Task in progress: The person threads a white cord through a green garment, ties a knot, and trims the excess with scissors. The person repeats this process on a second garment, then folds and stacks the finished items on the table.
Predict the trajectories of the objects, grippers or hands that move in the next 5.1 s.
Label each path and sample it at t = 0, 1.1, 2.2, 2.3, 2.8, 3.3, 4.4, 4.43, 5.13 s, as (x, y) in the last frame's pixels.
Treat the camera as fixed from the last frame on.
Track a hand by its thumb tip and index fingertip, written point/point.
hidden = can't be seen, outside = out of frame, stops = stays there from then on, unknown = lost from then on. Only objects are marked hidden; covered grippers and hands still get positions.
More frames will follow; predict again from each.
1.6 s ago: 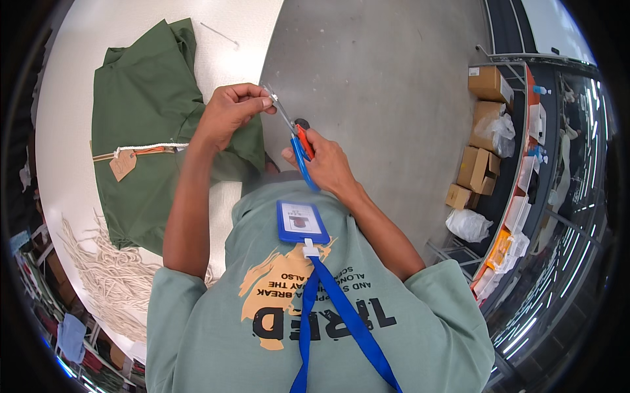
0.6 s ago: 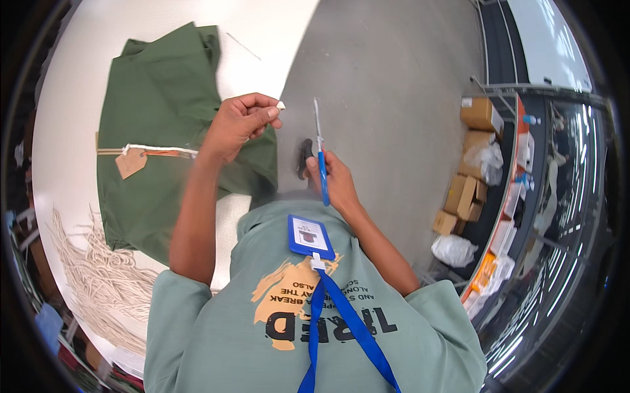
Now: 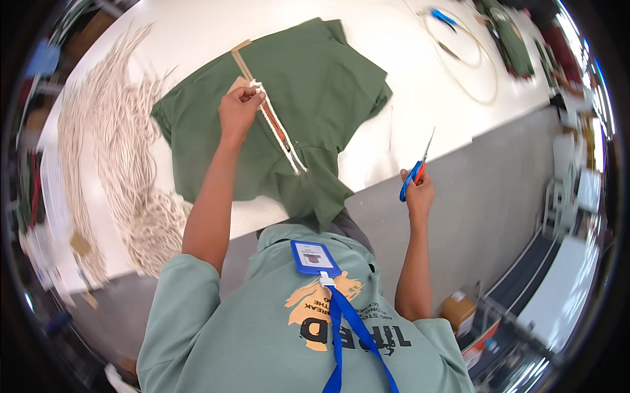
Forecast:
scissors with blue and orange handles: (420, 167) (421, 121) (430, 125) (430, 125) (430, 125) (430, 125) (418, 121) (418, 121) (397, 243)
white drawstring cord: (279, 130) (285, 141) (368, 155) (370, 154) (372, 153) (371, 155) (307, 141) (307, 141) (300, 162)
left hand: (263, 93)/(257, 91) (281, 83)/(275, 81) (378, 158)/(376, 154) (379, 159)/(376, 156) (378, 160)/(375, 155) (380, 161)/(376, 155) (411, 155)/(406, 157) (411, 156)/(406, 158) (412, 203)/(408, 203)
right hand: (404, 172)/(412, 181) (419, 131)/(431, 126) (385, 160)/(382, 150) (386, 159)/(382, 152) (394, 156)/(392, 148) (392, 157)/(388, 154) (410, 137)/(421, 134) (410, 137)/(420, 134) (376, 243)/(384, 247)

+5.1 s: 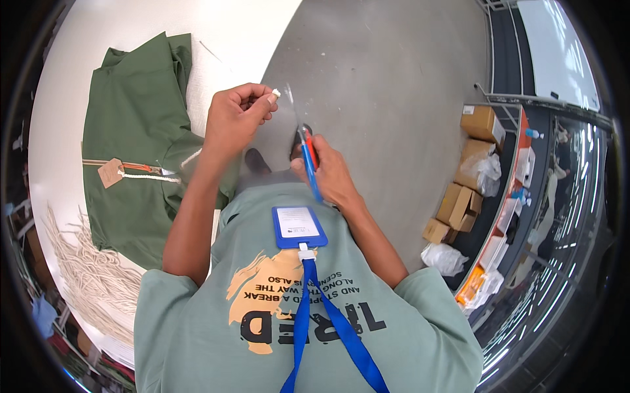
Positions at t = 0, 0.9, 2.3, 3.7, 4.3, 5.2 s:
scissors with blue and orange handles: (304, 142) (309, 159) (312, 166) (236, 19) (213, 28) (213, 28)
green hooded garment: (138, 149) (138, 149) (138, 149) (146, 162) (155, 157) (153, 161)
white drawstring cord: (162, 178) (163, 180) (162, 180) (153, 157) (157, 153) (160, 155)
left hand: (272, 96)/(274, 100) (287, 126)/(287, 126) (284, 130)/(284, 139) (205, 190)/(204, 191) (261, 160)/(258, 166) (280, 167)/(287, 173)
right hand: (287, 162)/(309, 152) (291, 176)/(314, 173) (293, 183)/(315, 168) (248, 27)/(259, 17) (123, 165)/(121, 171) (116, 168)/(114, 172)

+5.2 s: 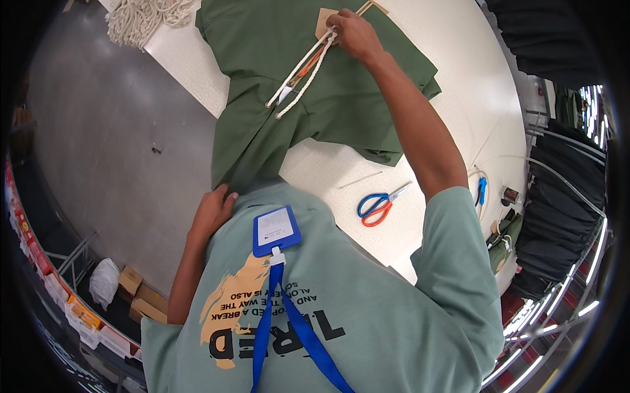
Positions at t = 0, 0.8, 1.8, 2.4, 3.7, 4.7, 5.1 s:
green hooded garment: (310, 74) (314, 71) (356, 34) (329, 57) (414, 235) (493, 293) (494, 261)
white drawstring cord: (309, 79) (309, 74) (369, 29) (325, 74) (481, 227) (521, 286) (506, 258)
left hand: (235, 195)/(227, 196) (218, 118)/(214, 112) outside (223, 58)/(228, 70) unknown
right hand: (335, 30)/(332, 25) (331, 99)/(327, 113) (406, 103)/(396, 100) (390, 135)/(380, 154) (424, 375)/(430, 360) (469, 354)/(468, 350) (397, 310)/(394, 308)

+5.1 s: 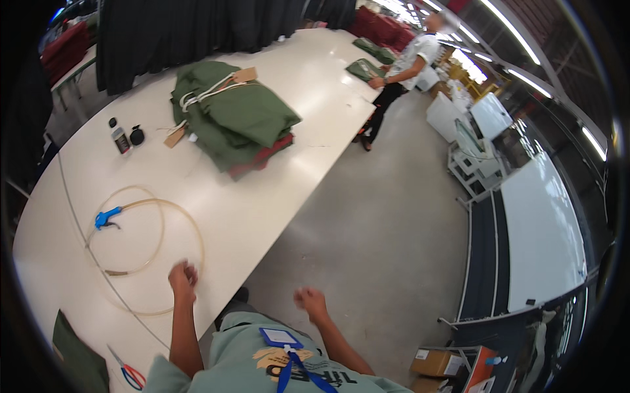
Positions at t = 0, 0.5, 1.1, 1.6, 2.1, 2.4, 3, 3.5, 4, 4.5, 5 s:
left hand: (182, 259)/(185, 261) (276, 318)/(279, 322) (253, 386)/(253, 384) outside outside outside outside outside unknown
right hand: (298, 289)/(295, 294) (308, 328)/(307, 330) (283, 364)/(284, 366) outside outside outside outside outside unknown

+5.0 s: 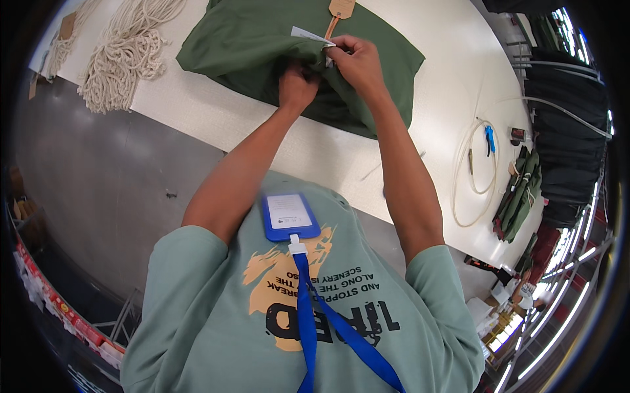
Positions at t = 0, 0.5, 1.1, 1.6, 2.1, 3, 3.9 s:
green hooded garment: (310, 54) (305, 61) (300, 98) (295, 96) (293, 92) (303, 62) (303, 62)
left hand: (318, 75)/(307, 62) (267, 61)/(272, 60) (218, 191)/(210, 168) (211, 205)/(205, 189) (215, 194)/(208, 182) (146, 66)/(145, 65) (112, 96)/(114, 91)
right hand: (327, 47)/(326, 47) (328, 57)/(324, 51) (317, 82)/(315, 79) (318, 72)/(316, 75) (319, 80)/(320, 81) (209, 150)/(211, 145) (120, 114)/(127, 121)

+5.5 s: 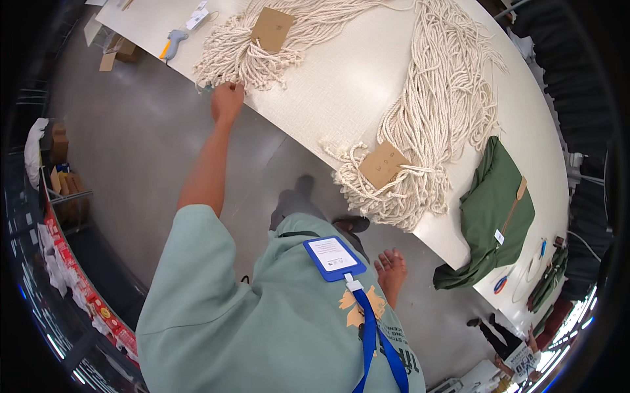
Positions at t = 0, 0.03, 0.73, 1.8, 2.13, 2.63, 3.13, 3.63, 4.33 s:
white drawstring cord: (236, 86) (237, 84) (248, 94) (400, 323) (372, 341) (525, 256) (528, 224) (528, 235) (530, 263)
left hand: (241, 88)/(236, 90) (243, 84)/(237, 86) (247, 118)/(249, 122) (294, 154)/(298, 148) (343, 242)/(346, 227) (495, 237)/(487, 241) (516, 252)/(516, 255) (507, 252)/(509, 251) (514, 287)/(515, 283)
right hand: (400, 252)/(398, 249) (392, 253)/(391, 250) (375, 185)/(373, 178) (426, 388)/(421, 385) outside/(366, 392) (511, 371)/(514, 365) (498, 280)/(498, 273) (500, 284)/(498, 282) (518, 288)/(515, 288)

